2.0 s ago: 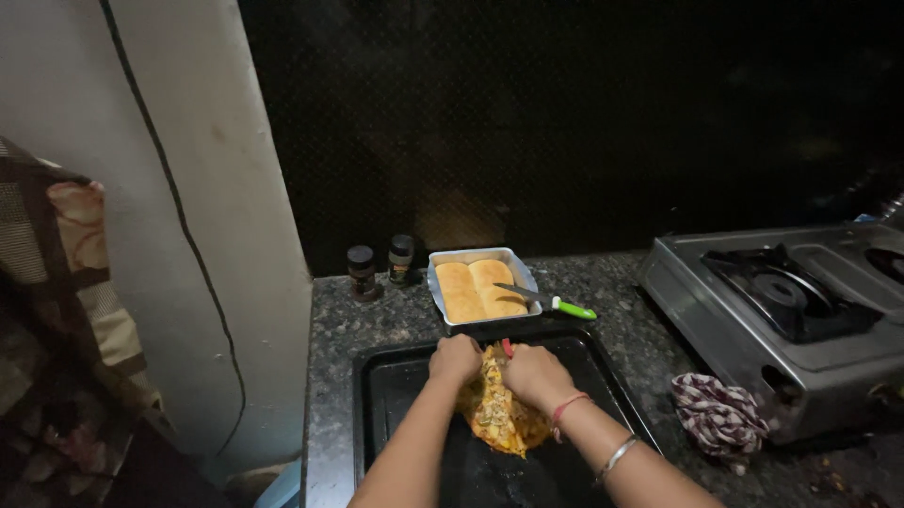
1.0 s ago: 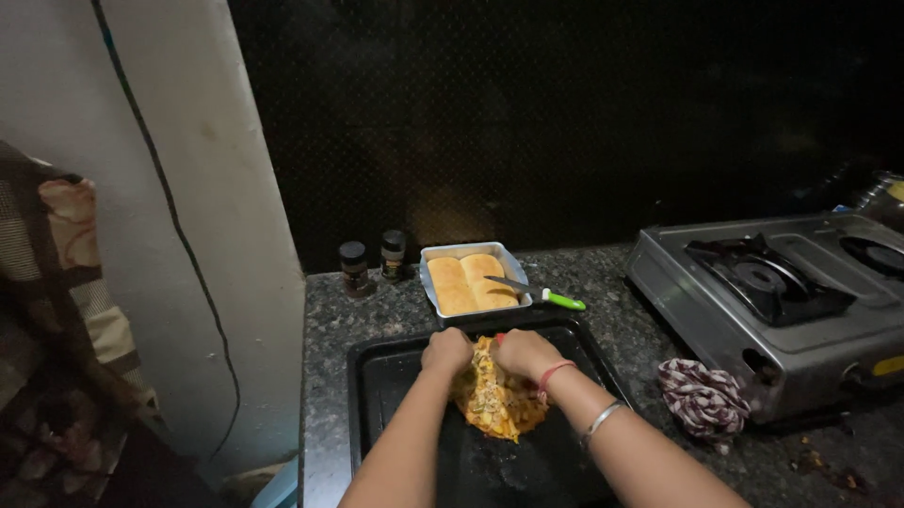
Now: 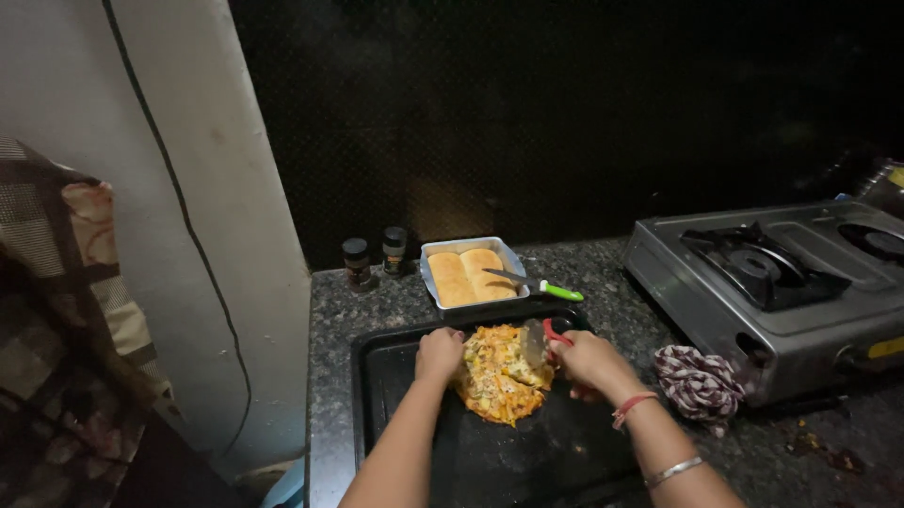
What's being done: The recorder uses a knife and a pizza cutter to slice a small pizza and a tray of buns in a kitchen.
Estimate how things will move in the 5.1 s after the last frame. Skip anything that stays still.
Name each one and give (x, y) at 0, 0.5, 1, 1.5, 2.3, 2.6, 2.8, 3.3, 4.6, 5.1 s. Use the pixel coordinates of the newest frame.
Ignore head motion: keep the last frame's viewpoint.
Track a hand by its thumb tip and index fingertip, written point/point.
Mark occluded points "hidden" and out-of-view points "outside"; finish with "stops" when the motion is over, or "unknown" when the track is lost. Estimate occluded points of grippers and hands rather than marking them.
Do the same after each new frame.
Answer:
red-handled pizza cutter: (545, 336) (549, 331) (543, 309) (519, 304) (508, 298) (507, 299) (504, 299) (502, 302) (507, 304) (513, 308)
left hand: (460, 333)/(458, 336) (453, 330)/(446, 328) (453, 340)/(440, 342) (446, 344)/(434, 358) (439, 344)/(443, 362) (438, 347)/(444, 365) (438, 346)/(437, 361) (440, 348)/(438, 364) (439, 351)/(436, 367) (436, 353)/(432, 370)
right hand: (552, 341)/(556, 357) (563, 340)/(569, 333) (559, 315)/(559, 325) (531, 299)/(522, 291) (519, 290)/(507, 281) (516, 292)/(504, 290) (516, 292)/(509, 295) (512, 293)/(510, 302) (518, 299)/(524, 313) (522, 300)/(525, 316)

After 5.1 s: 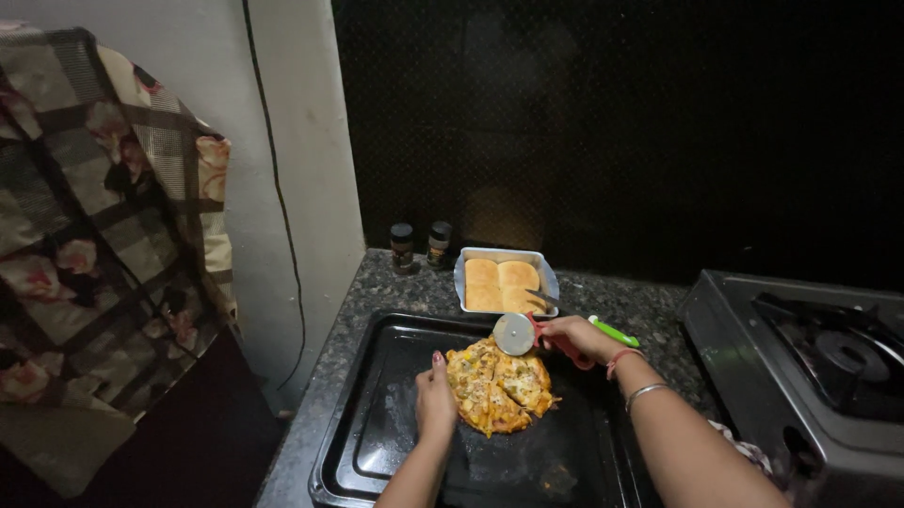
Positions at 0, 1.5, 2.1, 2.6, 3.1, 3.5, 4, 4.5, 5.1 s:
red-handled pizza cutter: (533, 333) (538, 377) (541, 373) (546, 395) (544, 418) (544, 408) (531, 403) (492, 383) (462, 370)
small pizza: (497, 387) (494, 397) (491, 398) (490, 404) (485, 404) (487, 403) (486, 404) stops
left hand: (437, 355)/(435, 372) (431, 348)/(436, 370) (432, 353)/(432, 374) (432, 345)/(432, 367) (444, 346)/(440, 362) (447, 345)/(442, 362) (436, 344)/(433, 363) (426, 340)/(426, 362) (419, 336)/(430, 366)
right hand: (545, 328)/(544, 345) (551, 374)/(547, 387) (548, 370)/(545, 387) (556, 393)/(552, 410) (560, 427)/(565, 427) (562, 423)/(570, 421) (547, 415)/(551, 407) (487, 388)/(511, 388) (469, 379)/(477, 367)

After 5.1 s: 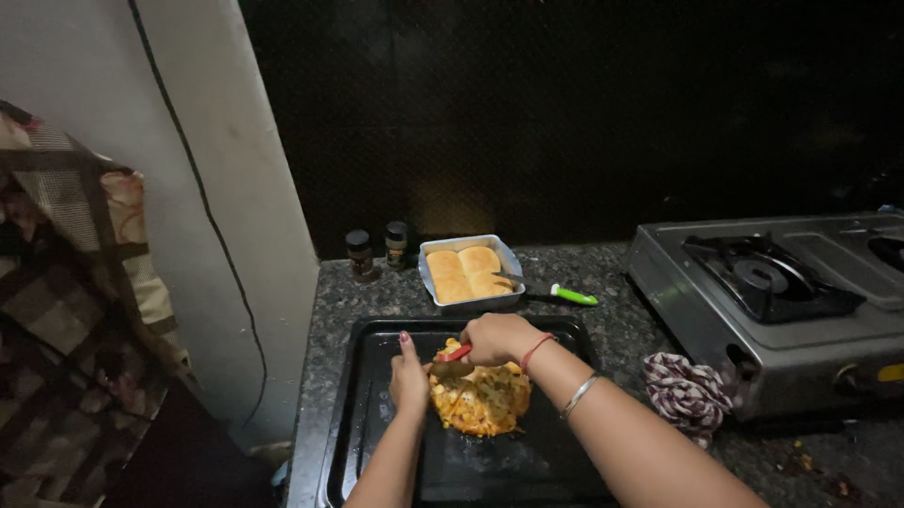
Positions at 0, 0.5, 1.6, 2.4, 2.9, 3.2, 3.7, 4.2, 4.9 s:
red-handled pizza cutter: (456, 357) (460, 355) (537, 368) (521, 367) (518, 372) (528, 382) (486, 354) (453, 344) (492, 357)
right hand: (465, 364)/(468, 351) (474, 363)/(476, 353) (555, 376)/(558, 360) (537, 373)/(541, 360) (534, 374)/(549, 373) (546, 391)/(558, 378) (490, 356)/(514, 352) (466, 348)/(481, 343) (501, 361)/(520, 361)

